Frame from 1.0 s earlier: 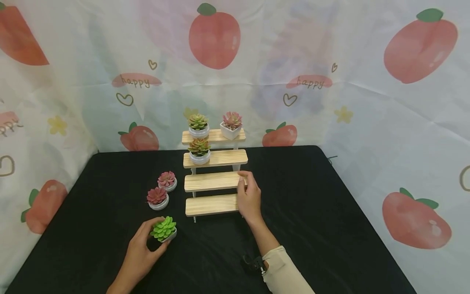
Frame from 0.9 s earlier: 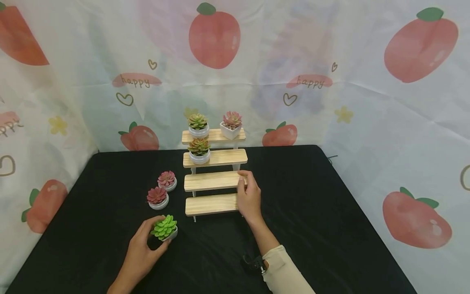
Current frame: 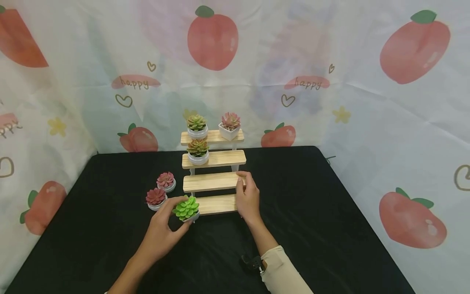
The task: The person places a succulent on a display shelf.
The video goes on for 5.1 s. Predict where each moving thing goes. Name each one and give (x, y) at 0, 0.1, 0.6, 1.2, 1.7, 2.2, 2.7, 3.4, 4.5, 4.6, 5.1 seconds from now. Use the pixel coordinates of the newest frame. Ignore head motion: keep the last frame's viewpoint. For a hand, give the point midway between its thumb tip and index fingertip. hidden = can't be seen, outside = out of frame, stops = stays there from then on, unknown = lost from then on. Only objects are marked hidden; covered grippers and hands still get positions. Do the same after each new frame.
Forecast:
bright green succulent in white pot: (188, 210) (191, 206) (209, 194) (220, 179) (229, 170) (234, 163) (234, 155) (234, 151) stops
left hand: (199, 210) (202, 207) (220, 193) (231, 180) (239, 171) (245, 164) (245, 155) (243, 150) stops

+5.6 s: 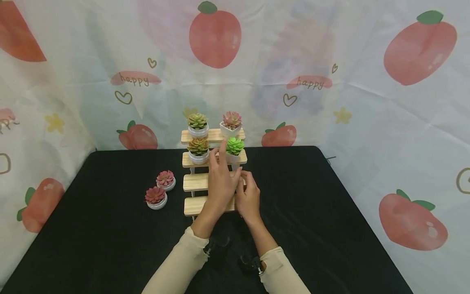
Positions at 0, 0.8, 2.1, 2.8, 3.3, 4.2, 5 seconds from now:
left hand: (241, 154) (236, 171) (200, 176) (180, 180) (178, 183) (170, 196) (170, 196)

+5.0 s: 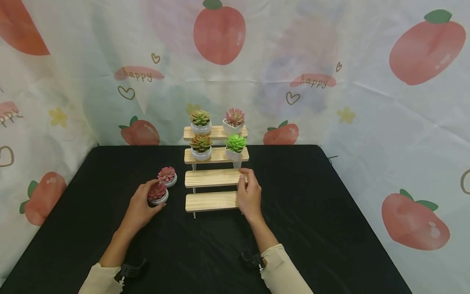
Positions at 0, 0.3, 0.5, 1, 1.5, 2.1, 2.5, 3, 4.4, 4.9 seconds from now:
dark red succulent in round white pot: (157, 194) (157, 193) (157, 192) (161, 189) (167, 185) (173, 182) (175, 180) (181, 178) (198, 175) (202, 175)
left hand: (171, 192) (171, 192) (171, 191) (175, 188) (180, 185) (186, 183) (188, 182) (194, 179) (212, 176) (215, 177)

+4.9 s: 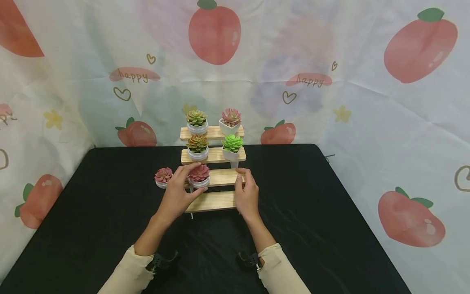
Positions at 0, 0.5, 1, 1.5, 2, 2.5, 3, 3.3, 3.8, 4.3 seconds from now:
left hand: (212, 177) (213, 176) (211, 176) (203, 177) (190, 180) (179, 179) (174, 179) (174, 178) (177, 174) (178, 176)

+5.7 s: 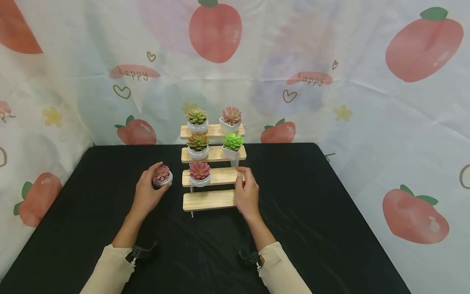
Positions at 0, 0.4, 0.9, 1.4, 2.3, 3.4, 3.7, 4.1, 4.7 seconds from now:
pink succulent in round white pot: (162, 176) (163, 175) (166, 175) (169, 178) (178, 189) (204, 195) (211, 194) (219, 190) (228, 183)
left hand: (176, 173) (175, 172) (180, 173) (183, 177) (193, 190) (219, 196) (227, 195) (233, 192) (240, 184)

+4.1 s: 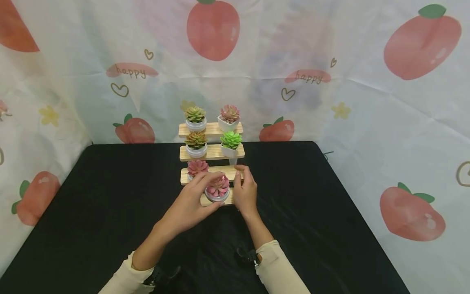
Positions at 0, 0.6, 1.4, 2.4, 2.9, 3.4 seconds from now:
pink succulent in round white pot: (217, 189) (227, 181) (232, 169) stops
left hand: (231, 190) (239, 182) (243, 168) (244, 171) (247, 214) (193, 205)

